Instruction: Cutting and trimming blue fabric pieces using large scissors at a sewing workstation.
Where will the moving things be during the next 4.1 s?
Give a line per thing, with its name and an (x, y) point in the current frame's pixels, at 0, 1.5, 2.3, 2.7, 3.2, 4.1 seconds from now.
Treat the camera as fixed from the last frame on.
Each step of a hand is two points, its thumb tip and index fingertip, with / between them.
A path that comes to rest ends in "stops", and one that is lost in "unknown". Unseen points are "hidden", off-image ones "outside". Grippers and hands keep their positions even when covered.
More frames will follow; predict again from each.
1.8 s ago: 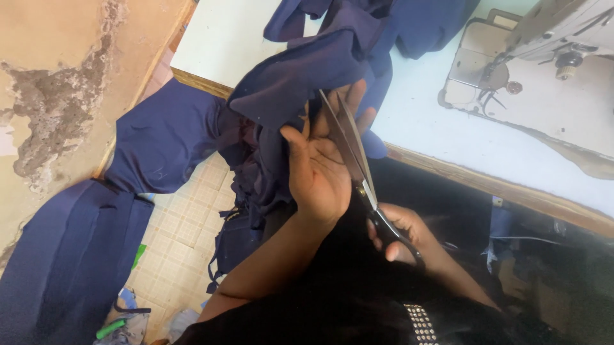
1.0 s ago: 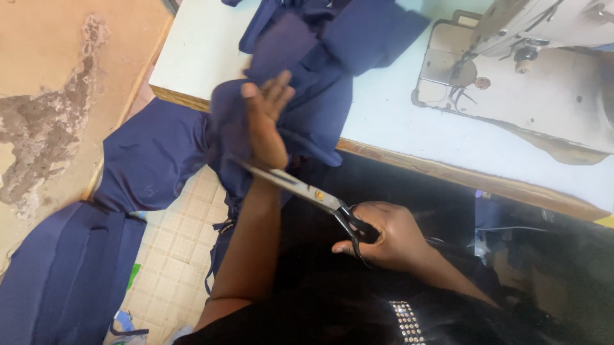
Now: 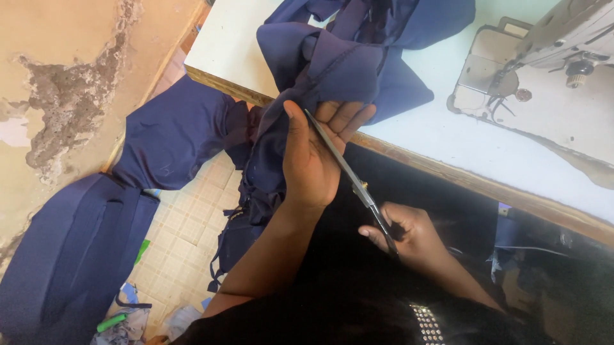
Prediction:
large black-handled scissors: (360, 189) (336, 195) (357, 189) (368, 174) (381, 182) outside
navy blue sewn garment: (334, 67) (327, 76) (256, 85) (190, 78) (238, 84) (244, 84)
left hand: (286, 109)/(345, 86) (326, 116)/(337, 105) (231, 110)/(263, 121) (119, 130)/(146, 119) (113, 142)/(122, 98) (141, 139)/(150, 85)
right hand: (362, 233)/(391, 237) (349, 248)/(374, 229) (363, 251)/(377, 236) (371, 237)/(383, 234) (377, 245)/(385, 236) (338, 68)/(358, 68)

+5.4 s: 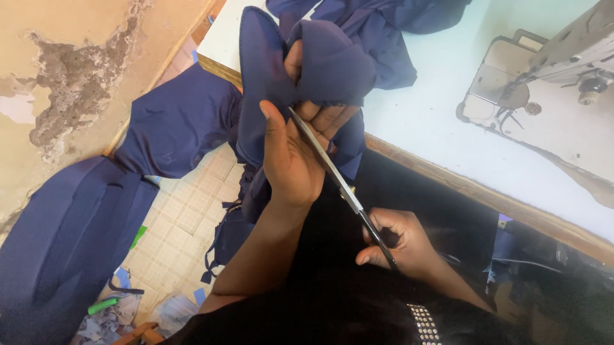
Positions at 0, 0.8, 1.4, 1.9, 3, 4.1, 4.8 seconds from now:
large black-handled scissors: (346, 193) (362, 199) (342, 195) (349, 194) (347, 180) (315, 206) (354, 196)
navy blue sewn garment: (321, 67) (285, 61) (294, 63) (304, 66) (305, 73) (284, 68) (325, 71)
left hand: (260, 110)/(330, 92) (266, 102)/(259, 110) (245, 94)/(291, 83) (265, 99)/(318, 81) (267, 127)/(296, 117) (219, 105)/(237, 96) (260, 109)/(342, 83)
right hand: (354, 261)/(370, 244) (362, 256)/(380, 250) (359, 261)/(372, 248) (363, 255)/(379, 250) (356, 244)/(360, 241) (335, 258)/(359, 237) (361, 250)/(383, 247)

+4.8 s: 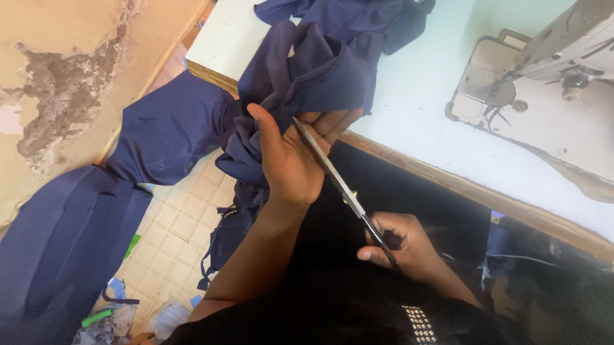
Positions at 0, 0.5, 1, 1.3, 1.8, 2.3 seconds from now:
large black-handled scissors: (350, 198) (349, 196) (353, 189) (351, 196) (337, 197) (345, 200)
navy blue sewn garment: (317, 75) (315, 76) (311, 75) (303, 72) (305, 85) (221, 64)
left hand: (253, 114)/(334, 87) (265, 115)/(326, 83) (263, 123)/(327, 86) (250, 125)/(305, 87) (320, 104)/(334, 91) (215, 111)/(260, 92)
right hand: (358, 252)/(380, 249) (351, 239)/(383, 243) (352, 242)/(377, 242) (364, 257)/(370, 246) (345, 248)/(372, 235) (354, 263)/(370, 248)

